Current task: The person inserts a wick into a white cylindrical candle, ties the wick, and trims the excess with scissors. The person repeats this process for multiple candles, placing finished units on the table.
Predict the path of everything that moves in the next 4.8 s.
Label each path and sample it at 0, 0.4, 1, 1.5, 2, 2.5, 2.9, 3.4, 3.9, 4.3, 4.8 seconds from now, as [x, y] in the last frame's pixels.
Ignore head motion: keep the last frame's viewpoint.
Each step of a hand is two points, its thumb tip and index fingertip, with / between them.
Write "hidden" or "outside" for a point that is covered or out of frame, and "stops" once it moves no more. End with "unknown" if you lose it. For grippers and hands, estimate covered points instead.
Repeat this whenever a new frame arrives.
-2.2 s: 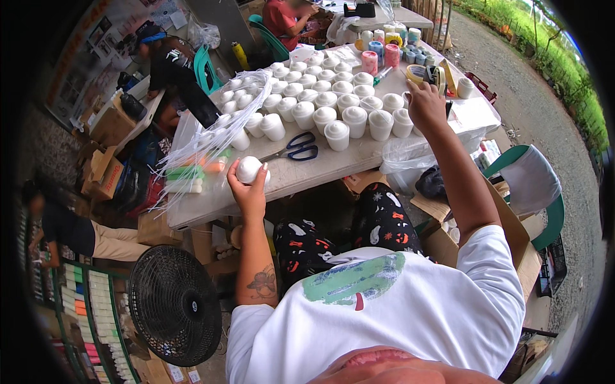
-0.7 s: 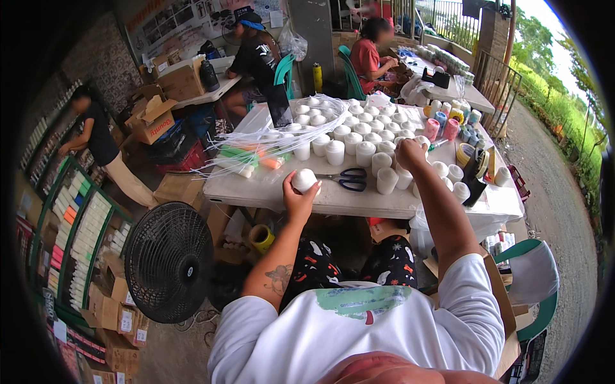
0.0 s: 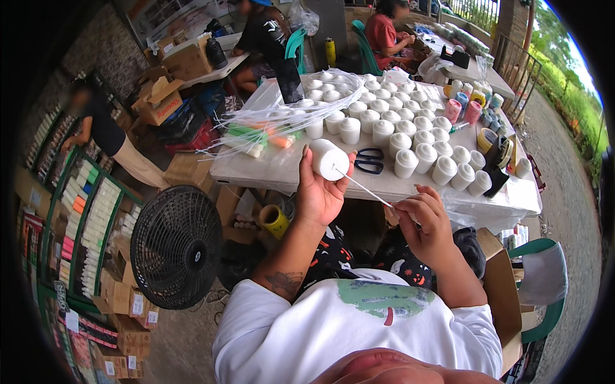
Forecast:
white cylindrical candle: [329, 159] [327, 162] [346, 177] [356, 176] [350, 173] [322, 154] [327, 157] stops
white candle wick: [365, 188] [362, 188] [375, 198] [384, 199] [372, 198] [386, 216] [428, 227] [409, 216] [401, 207] [402, 210] [402, 215]
left hand: [302, 149]/[331, 145] [302, 151]/[328, 146] [338, 170]/[347, 158] [353, 174]/[352, 157] [345, 166]/[346, 163] [330, 156]/[312, 140] [369, 189]/[365, 165] [404, 225]/[404, 217] [407, 224]/[417, 199] [399, 208]/[404, 201] [398, 216]/[400, 214]
right hand: [397, 212]/[398, 206] [394, 210]/[394, 205] [390, 209]/[390, 202] [391, 215]/[396, 209] [377, 215]/[379, 203] [428, 238]/[421, 232] [434, 226]/[417, 213] [405, 228]/[405, 220] [405, 214]/[402, 206] [407, 213]/[406, 207] [412, 216]/[409, 209]

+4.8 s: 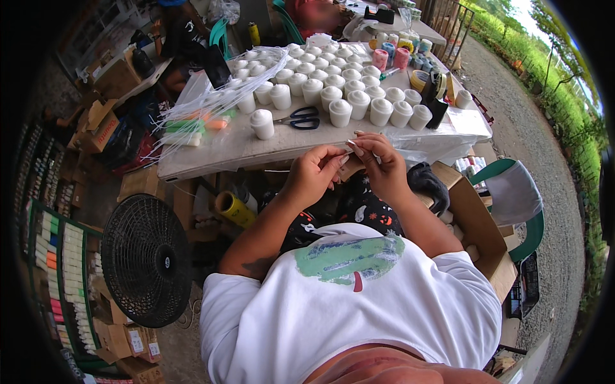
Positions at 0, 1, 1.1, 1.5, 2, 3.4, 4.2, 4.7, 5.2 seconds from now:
white candle wick: [346, 155] [307, 141] [309, 142] [311, 130] [335, 156] [289, 128] [293, 134] [295, 133] [326, 177]
left hand: [342, 157]/[344, 155] [337, 163]/[337, 156] [339, 163]/[339, 154] [336, 157]/[333, 154] [328, 158]/[322, 153] [323, 163]/[315, 163] [327, 168]/[318, 170] [327, 161]/[317, 164] [328, 179]/[324, 179]
right hand: [355, 153]/[351, 147] [356, 161]/[351, 153] [354, 164]/[348, 156] [349, 162]/[345, 160] [349, 166]/[342, 168] [340, 177]/[328, 173] [339, 178]/[338, 172] [336, 180]/[335, 168] [347, 189]/[344, 182]

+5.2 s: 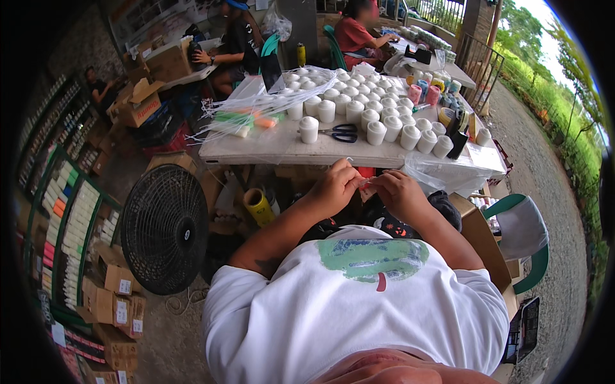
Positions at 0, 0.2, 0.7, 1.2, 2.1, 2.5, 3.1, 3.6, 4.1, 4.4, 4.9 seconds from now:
white cylindrical candle: [308, 130] [308, 130] [306, 124] [294, 113] [306, 132] stops
white candle wick: [359, 177] [363, 177] [397, 197] [430, 176] [379, 189] [385, 196] [399, 198] [377, 161] [362, 193] [369, 185] [406, 193]
left hand: [361, 178]/[358, 178] [359, 176]/[357, 175] [318, 128]/[296, 113] [274, 102]/[304, 105] [385, 170]/[392, 171] [388, 165]/[397, 168] [377, 163]/[377, 159] [382, 174]/[387, 157] [374, 166]/[375, 164] [370, 169]/[371, 153] [376, 244]/[384, 241]
right hand: [375, 190]/[374, 183] [376, 188]/[375, 180] [427, 189]/[425, 182] [448, 180]/[450, 176] [398, 177]/[401, 172] [394, 165]/[389, 159] [386, 168]/[381, 164] [385, 165]/[384, 159] [383, 167]/[383, 162] [383, 165]/[386, 160] [414, 151]/[414, 148]

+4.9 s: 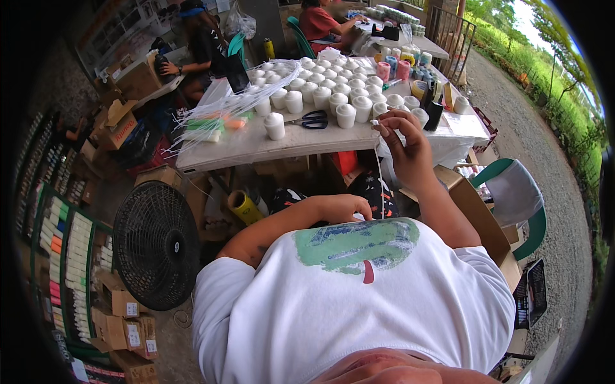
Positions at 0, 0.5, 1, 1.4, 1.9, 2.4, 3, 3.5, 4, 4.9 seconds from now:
white candle wick: [380, 173] [378, 162] [382, 167] [394, 170] [399, 169] [392, 167] [364, 173] [368, 183] [345, 144] [341, 160]
left hand: [361, 228]/[369, 224] [361, 222]/[362, 220] [327, 223]/[328, 220] [321, 232]/[326, 222] [315, 230]/[316, 228] [305, 246]/[304, 245] [348, 147]/[350, 139] [347, 160]/[356, 151] [341, 151]/[342, 144] [335, 154]/[345, 147]
right hand: [382, 128]/[381, 125] [375, 133]/[375, 128] [380, 140]/[380, 135] [393, 138]/[393, 134] [403, 138]/[402, 135] [388, 137]/[386, 133] [357, 147]/[354, 147] [350, 150]/[349, 144] [353, 155]/[352, 149] [348, 163]/[346, 161]

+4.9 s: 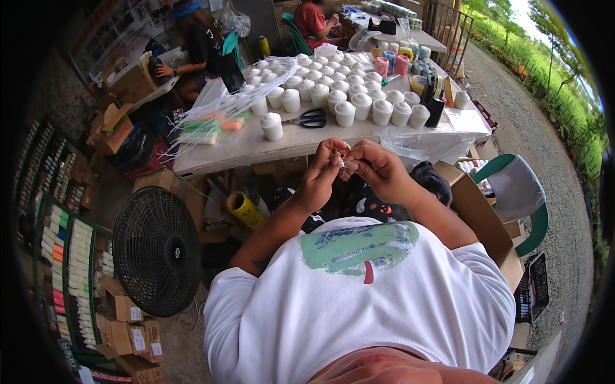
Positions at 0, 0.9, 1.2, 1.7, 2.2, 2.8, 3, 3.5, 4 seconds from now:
white candle wick: [342, 162] [346, 159] [340, 150] [345, 149] [336, 148] [334, 145] [330, 143] [323, 140] [324, 145]
left hand: [336, 156]/[346, 149] [344, 165]/[342, 163] [343, 158]/[343, 153] [341, 155]/[341, 155] [345, 161]/[342, 160] [346, 164]/[343, 161] [345, 163]/[343, 160] [339, 154]/[337, 153] [340, 157]/[340, 153]
right hand: [350, 165]/[348, 164] [356, 167]/[349, 170] [354, 160]/[348, 163] [355, 158]/[347, 159] [356, 161]/[349, 164] [357, 164]/[348, 164] [356, 165]/[351, 164] [351, 161]/[346, 158] [351, 160]/[345, 151]

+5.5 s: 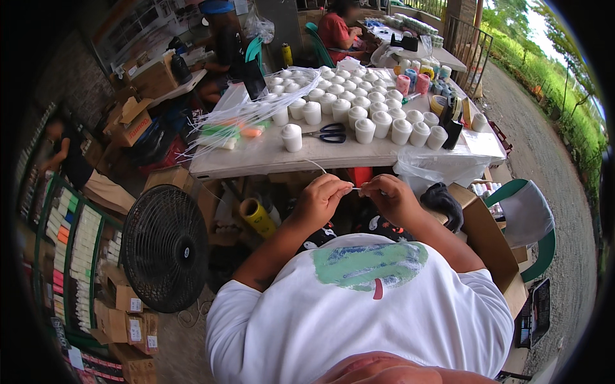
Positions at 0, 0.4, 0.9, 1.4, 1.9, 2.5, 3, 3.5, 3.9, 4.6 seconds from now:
white cylindrical candle: [292, 137] [292, 137] [292, 137] [292, 137] [294, 137] [314, 142] [315, 145] [315, 140] [322, 140] [339, 147]
white candle wick: [327, 174] [346, 194] [343, 175] [350, 180] [364, 161] [368, 137] [366, 145] [357, 153] [358, 158] [367, 162]
left hand: [348, 191]/[347, 186] [335, 194]/[334, 189] [312, 187]/[302, 159] [318, 185]/[312, 181] [303, 164]/[295, 142] [293, 130]/[315, 134] [292, 135]/[318, 137] [290, 131]/[309, 129] [301, 132]/[314, 128] [328, 143]/[327, 129]
right hand: [369, 192]/[366, 187] [372, 200]/[369, 196] [390, 185]/[388, 181] [394, 185]/[392, 180] [401, 182]/[397, 176] [415, 166]/[414, 160] [411, 171]/[412, 167] [392, 180]/[390, 173] [374, 176]/[372, 172] [373, 175]/[375, 170]

